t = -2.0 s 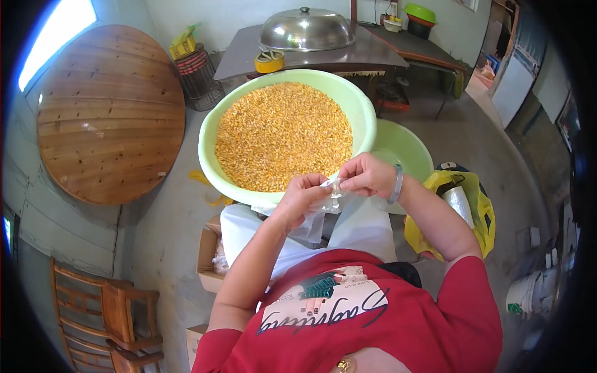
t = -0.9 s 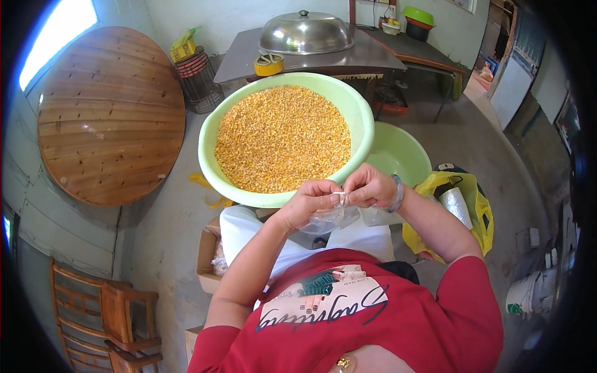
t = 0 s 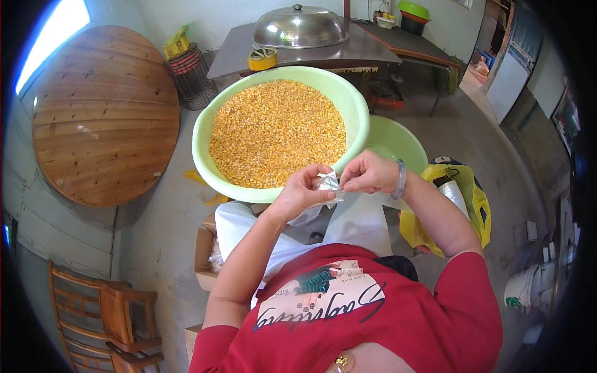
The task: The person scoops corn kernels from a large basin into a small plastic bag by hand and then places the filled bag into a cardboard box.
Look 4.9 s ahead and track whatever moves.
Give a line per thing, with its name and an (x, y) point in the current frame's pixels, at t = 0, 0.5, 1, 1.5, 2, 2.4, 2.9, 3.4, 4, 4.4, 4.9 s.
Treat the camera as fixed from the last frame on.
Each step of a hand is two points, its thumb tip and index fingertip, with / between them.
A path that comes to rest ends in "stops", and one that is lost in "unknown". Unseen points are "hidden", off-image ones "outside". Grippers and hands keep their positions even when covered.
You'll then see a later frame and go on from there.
small clear plastic bag: (317, 198) (317, 211) (297, 200) (280, 191) (269, 186) (288, 213) (299, 214) (303, 219) (307, 229) (306, 228) (307, 220)
strip of clear plastic bags from a roll: (373, 201) (376, 204) (370, 202) (372, 210) (373, 210) (379, 209) (384, 207) (386, 212) (390, 221) (394, 215) (394, 207)
left hand: (333, 195)/(333, 176) (333, 190)/(341, 189) (305, 181)/(312, 176) (284, 157)/(286, 152) (323, 183)/(326, 162) (320, 209)/(322, 199) (324, 209)/(326, 202) (325, 215)/(329, 210) (334, 228)/(338, 223) (333, 221)/(338, 216) (329, 218)/(335, 211)
right hand: (348, 190)/(344, 187) (346, 177)/(346, 184) (342, 180)/(332, 153) (326, 206)/(321, 205) (327, 199)/(326, 199) (340, 205)/(336, 202) (344, 205)/(340, 201) (339, 208)/(337, 207) (348, 220)/(343, 218) (349, 215)/(346, 213) (353, 203)/(340, 191)

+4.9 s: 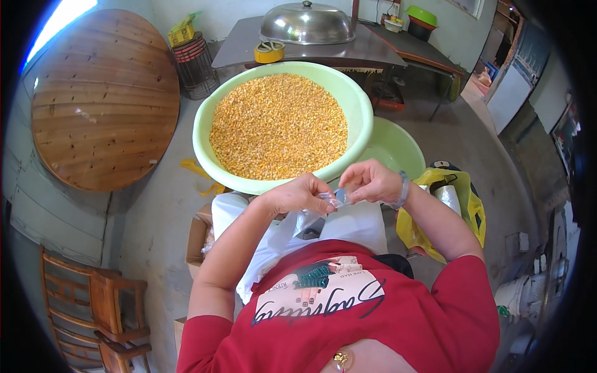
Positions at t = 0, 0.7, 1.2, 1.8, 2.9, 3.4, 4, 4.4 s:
small clear plastic bag: (308, 214) (294, 187) (290, 139) (283, 123) (271, 127) (277, 143) (278, 147) (277, 148)
left hand: (330, 213)/(336, 207) (283, 138)/(295, 159) (268, 144)/(276, 140) (267, 129)/(267, 135) (270, 129)/(271, 128) (263, 127)/(264, 129) (266, 133)/(265, 134) (267, 135)/(266, 135)
right hand: (354, 200)/(342, 187) (314, 177)/(303, 149) (302, 122)/(301, 127) (305, 103)/(301, 89) (274, 104)/(270, 102) (269, 117)/(264, 110) (268, 120)/(263, 115) (267, 123)/(262, 116)

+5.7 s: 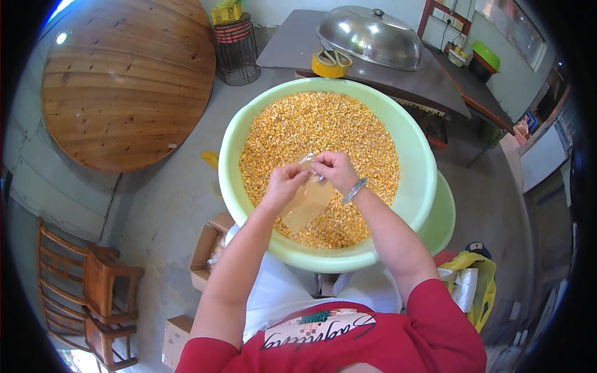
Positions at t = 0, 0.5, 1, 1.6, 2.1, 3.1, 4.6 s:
small clear plastic bag: (308, 194) (311, 189) (310, 184) (310, 182) (302, 179) (295, 178) (296, 170)
left hand: (311, 175)/(307, 179) (309, 173)/(307, 174) (311, 175)/(305, 179) (310, 174)/(309, 174) (307, 173)/(303, 172) (284, 168)/(286, 165) (276, 159)/(276, 163)
right hand: (312, 166)/(312, 167) (321, 158)/(319, 158) (319, 160)/(319, 161) (321, 155)/(321, 154) (304, 170)/(305, 172) (303, 170)/(303, 161) (316, 161)/(319, 143)

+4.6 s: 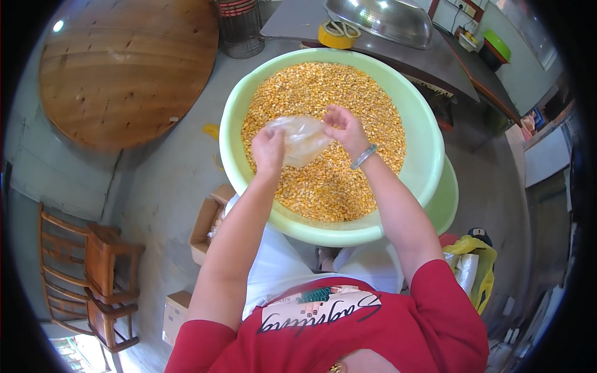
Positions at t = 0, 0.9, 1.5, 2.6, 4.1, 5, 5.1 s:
small clear plastic bag: (298, 140) (313, 149) (306, 169) (324, 133) (322, 155) (312, 155) (314, 156)
left hand: (277, 127)/(278, 132) (289, 146)/(287, 146) (293, 145)/(289, 146) (328, 165)/(323, 163) (299, 149)/(297, 149) (285, 145)/(282, 146) (287, 144)/(283, 144)
right hand: (319, 131)/(322, 112) (327, 126)/(322, 118) (308, 157)/(301, 157) (338, 113)/(323, 112) (309, 164)/(317, 149) (309, 156)/(302, 152) (305, 161)/(297, 155)

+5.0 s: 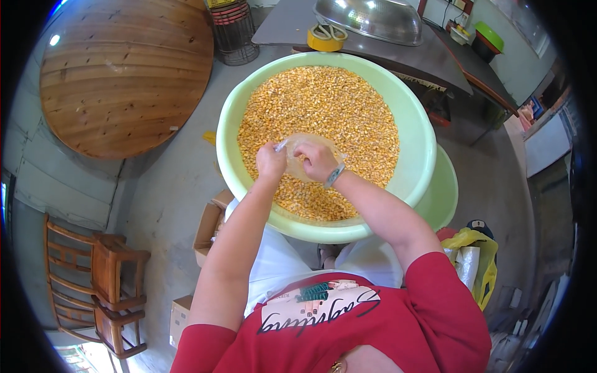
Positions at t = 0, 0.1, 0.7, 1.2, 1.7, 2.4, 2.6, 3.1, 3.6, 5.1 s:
small clear plastic bag: (308, 157) (310, 157) (306, 172) (310, 170) (316, 170) (324, 176) (325, 176) (328, 173) (320, 177) (326, 179)
left hand: (282, 148)/(279, 149) (284, 147)/(280, 147) (280, 152)/(277, 146) (287, 160)/(286, 146) (305, 166)/(295, 166) (305, 165)/(298, 167) (307, 168)/(299, 170) (302, 163)/(297, 170) (305, 168)/(297, 169) (313, 175)/(306, 173)
right hand: (305, 157)/(297, 154) (301, 162)/(292, 157) (303, 183)/(298, 180) (313, 173)/(300, 164) (321, 168)/(309, 154) (333, 168)/(341, 159) (332, 167)/(343, 166) (323, 145)/(332, 155) (315, 173)/(322, 175) (334, 167)/(339, 166)

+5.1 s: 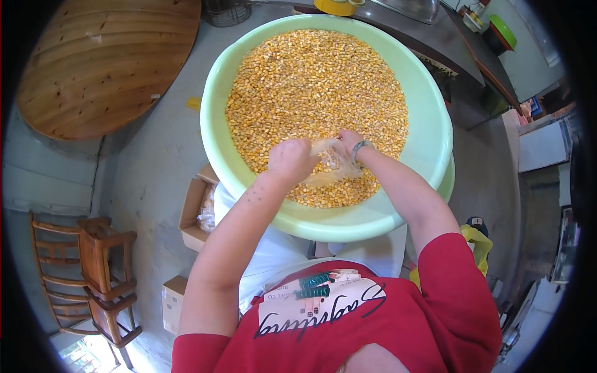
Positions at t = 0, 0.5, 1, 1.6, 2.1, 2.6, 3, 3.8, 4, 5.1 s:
left hand: (315, 157)/(306, 154) (313, 145)/(305, 149) (311, 139)/(303, 143) (314, 148)/(306, 150) (314, 152)/(306, 153) (312, 153)/(306, 154) (316, 143)/(309, 147) (324, 150)/(316, 150) (317, 158)/(310, 149) (311, 142)/(299, 153)
right hand: (334, 143)/(339, 142) (351, 120)/(356, 131) (314, 151)/(322, 160) (329, 148)/(325, 147) (358, 133)/(362, 130) (336, 153)/(340, 155) (354, 104)/(361, 117) (341, 147)/(340, 149) (338, 146)/(328, 146) (339, 105)/(342, 112)

